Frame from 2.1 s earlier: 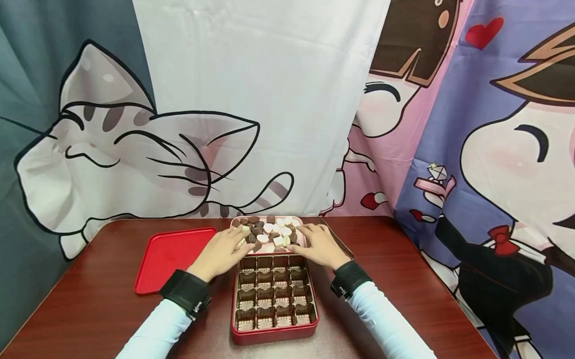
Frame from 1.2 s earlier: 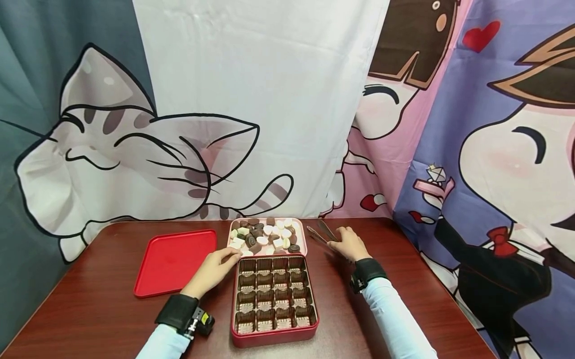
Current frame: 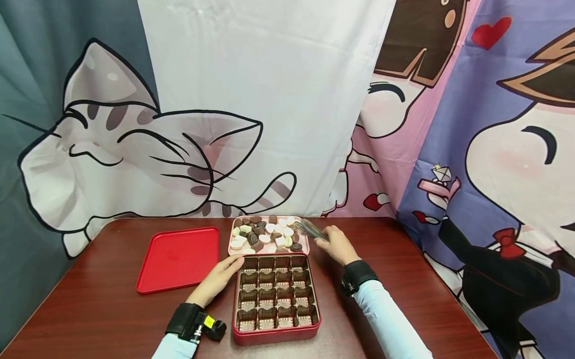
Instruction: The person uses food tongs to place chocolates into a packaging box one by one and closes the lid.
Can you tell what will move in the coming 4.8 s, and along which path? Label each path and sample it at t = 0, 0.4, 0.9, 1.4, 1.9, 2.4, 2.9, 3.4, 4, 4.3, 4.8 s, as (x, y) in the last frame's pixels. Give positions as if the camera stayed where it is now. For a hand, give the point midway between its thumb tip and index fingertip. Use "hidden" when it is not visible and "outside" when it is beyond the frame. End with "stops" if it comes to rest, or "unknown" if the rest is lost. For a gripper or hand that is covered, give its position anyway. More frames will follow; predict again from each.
metal food tongs: (314, 231) (288, 238) (283, 239) (283, 237) (284, 233) (276, 234) (267, 255) (268, 254) (295, 228) (300, 234) (299, 241)
dark chocolate piece: (275, 235) (275, 236) (274, 236) (274, 237) (273, 231) (259, 231) (250, 256) (250, 267) stops
right hand: (313, 239) (294, 242) (287, 242) (285, 238) (288, 240) (280, 242) (271, 259) (273, 257) (298, 237) (304, 244) (303, 251)

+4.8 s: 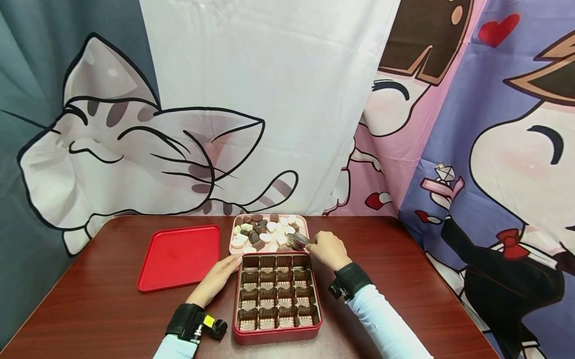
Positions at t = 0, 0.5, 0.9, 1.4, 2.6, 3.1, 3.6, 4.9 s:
metal food tongs: (303, 241) (298, 240) (299, 240) (299, 233) (286, 258) (289, 251) (299, 241) (306, 237)
oval white chocolate: (289, 241) (289, 241) (290, 239) (289, 231) (268, 261) (267, 268) stops
right hand: (304, 250) (298, 247) (300, 247) (300, 243) (289, 265) (292, 260) (302, 249) (306, 246)

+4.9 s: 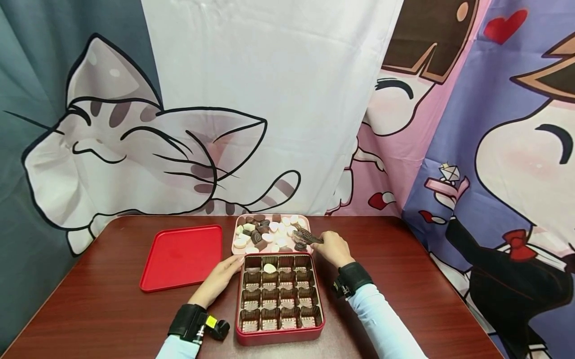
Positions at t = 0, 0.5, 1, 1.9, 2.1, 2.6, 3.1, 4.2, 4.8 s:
metal food tongs: (308, 237) (308, 239) (309, 235) (305, 248) (304, 254) (301, 261) (303, 260) (304, 239) (291, 240)
brown chocolate piece: (298, 237) (299, 237) (301, 233) (291, 244) (289, 249) (285, 259) (285, 269) stops
right hand: (308, 246) (308, 247) (310, 244) (306, 256) (305, 262) (303, 270) (303, 270) (305, 249) (294, 247)

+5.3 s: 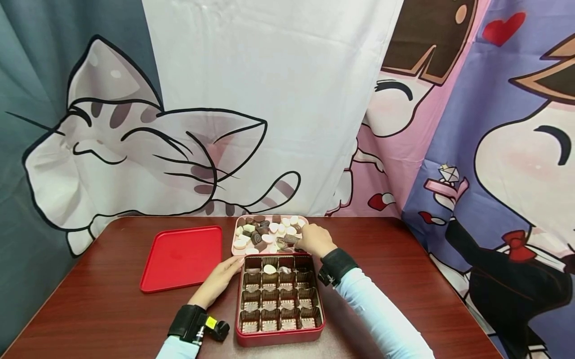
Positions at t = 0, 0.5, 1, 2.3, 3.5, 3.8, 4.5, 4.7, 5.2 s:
metal food tongs: (291, 241) (288, 242) (291, 241) (316, 252) (311, 248) (305, 242) (282, 244) stops
white chocolate piece: (281, 243) (280, 243) (282, 241) (301, 254) (301, 268) stops
right hand: (292, 246) (291, 247) (295, 248) (322, 260) (315, 257) (308, 250) (286, 250) stops

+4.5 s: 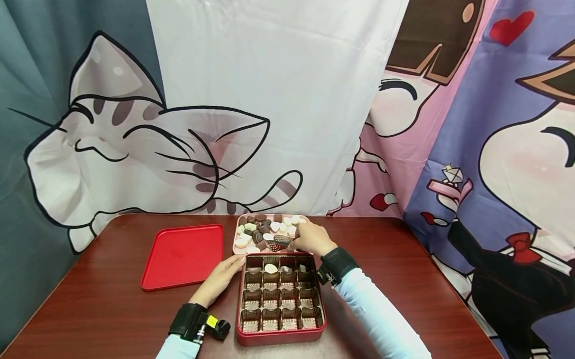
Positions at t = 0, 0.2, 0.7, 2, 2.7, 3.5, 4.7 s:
metal food tongs: (284, 243) (283, 244) (285, 245) (283, 238) (275, 268) (274, 267) (279, 228)
white chocolate piece: (274, 247) (274, 246) (274, 246) (268, 238) (254, 269) (253, 287) (253, 287)
right hand: (287, 249) (286, 250) (288, 252) (289, 248) (282, 273) (280, 275) (283, 235)

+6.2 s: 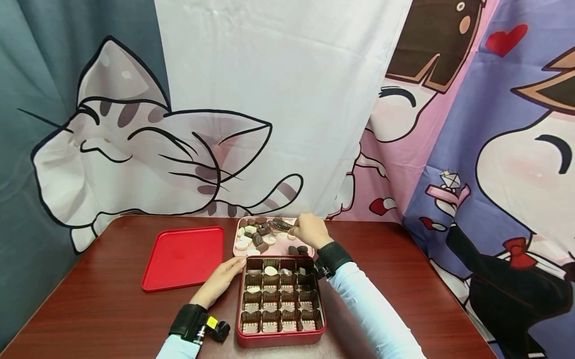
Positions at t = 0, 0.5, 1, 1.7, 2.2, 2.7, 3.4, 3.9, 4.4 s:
metal food tongs: (284, 227) (290, 232) (295, 246) (292, 275) (294, 255) (300, 234) (303, 232) (302, 233) (300, 236)
brown chocolate piece: (274, 227) (276, 230) (277, 246) (272, 279) (270, 289) stops
right hand: (287, 236) (292, 243) (295, 253) (295, 277) (296, 263) (301, 243) (305, 243) (302, 243) (301, 246)

